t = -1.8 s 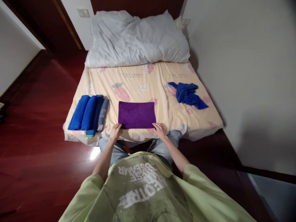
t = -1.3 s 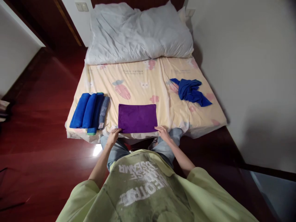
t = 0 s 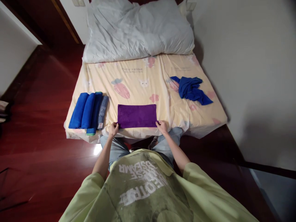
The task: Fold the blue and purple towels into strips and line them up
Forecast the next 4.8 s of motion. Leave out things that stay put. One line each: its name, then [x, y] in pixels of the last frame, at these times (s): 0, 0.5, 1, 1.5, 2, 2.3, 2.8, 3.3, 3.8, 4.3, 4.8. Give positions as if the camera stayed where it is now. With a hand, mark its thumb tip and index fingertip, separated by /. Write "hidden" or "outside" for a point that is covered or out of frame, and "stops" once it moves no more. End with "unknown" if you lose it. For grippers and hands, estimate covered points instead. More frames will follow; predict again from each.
left hand: [118, 123]/[118, 124] [118, 124]/[118, 123] [122, 129]/[124, 124] [118, 130]/[122, 125] [119, 126]/[120, 124] [119, 122]/[118, 124] [118, 122]/[118, 125] [118, 122]/[118, 125] [118, 122]/[118, 124] [124, 127]/[125, 123] [119, 126]/[124, 120]
right hand: [155, 121]/[156, 123] [156, 122]/[156, 123] [155, 128]/[151, 124] [158, 129]/[152, 125] [156, 124]/[155, 122] [156, 119]/[156, 120] [155, 119]/[155, 120] [155, 119]/[155, 120] [155, 118]/[155, 120] [155, 126]/[151, 122] [156, 124]/[151, 118]

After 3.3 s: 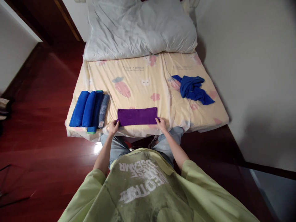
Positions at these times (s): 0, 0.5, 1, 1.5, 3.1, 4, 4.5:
purple towel: [137, 117] [137, 117] [137, 116] [137, 116] [138, 116] [138, 116] [132, 119]
left hand: [119, 121]/[118, 123] [119, 121]/[118, 123] [124, 126]/[126, 121] [120, 125]/[125, 119] [119, 114]/[119, 112] [121, 116]/[124, 114] [113, 129]/[117, 127]
right hand: [156, 118]/[156, 119] [156, 117]/[156, 120] [156, 125]/[152, 121] [157, 123]/[152, 118] unknown

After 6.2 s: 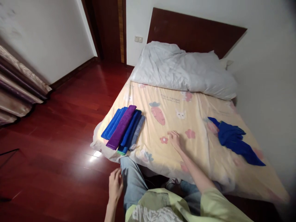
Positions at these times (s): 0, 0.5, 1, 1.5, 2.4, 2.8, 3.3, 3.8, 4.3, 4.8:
blue towel with green trim: [229, 134] [229, 134] [229, 134] [229, 134] [226, 130] [211, 131] [201, 134] [201, 134] [201, 134] [199, 136]
blue towel with white tag: [242, 148] [242, 148] [242, 148] [242, 148] [242, 148] [242, 148] [242, 148] [231, 135] [229, 137] [235, 141]
left hand: [120, 176]/[123, 168] [150, 170]/[153, 171] [184, 154]/[184, 153] [183, 150]/[182, 149] [182, 151]/[181, 150] stops
right hand: [170, 135]/[167, 135] [212, 182]/[212, 187] [218, 181]/[219, 185] [220, 178]/[216, 178] [217, 138]/[215, 135] [199, 141]/[197, 137] [209, 144]/[209, 140] [254, 130]/[249, 126] [246, 138]/[243, 135] [203, 130]/[203, 128]

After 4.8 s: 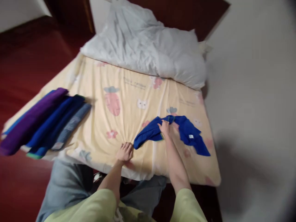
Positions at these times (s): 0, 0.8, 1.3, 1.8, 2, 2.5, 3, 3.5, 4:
blue towel with green trim: [150, 131] [142, 170] [126, 183] [127, 185] [127, 183] [115, 192] outside outside outside
left hand: [132, 150]/[133, 147] [92, 206]/[101, 192] [57, 215]/[69, 208] [74, 212]/[78, 208] [62, 212]/[62, 214] outside unknown
right hand: [160, 123]/[161, 121] [109, 200]/[104, 190] [70, 219]/[61, 212] [75, 221]/[71, 220] [81, 219]/outside [111, 196]/[107, 197] outside/[68, 204] outside outside

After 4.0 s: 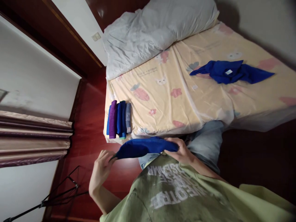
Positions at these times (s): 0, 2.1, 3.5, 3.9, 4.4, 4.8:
blue towel with green trim: [144, 147] [133, 146] [171, 97] [163, 67] [167, 94] [169, 109]
right hand: [162, 149]/[161, 145] [179, 141]/[177, 140] [277, 49]/[283, 48] outside [229, 97]/[223, 97] [218, 121]/[214, 122]

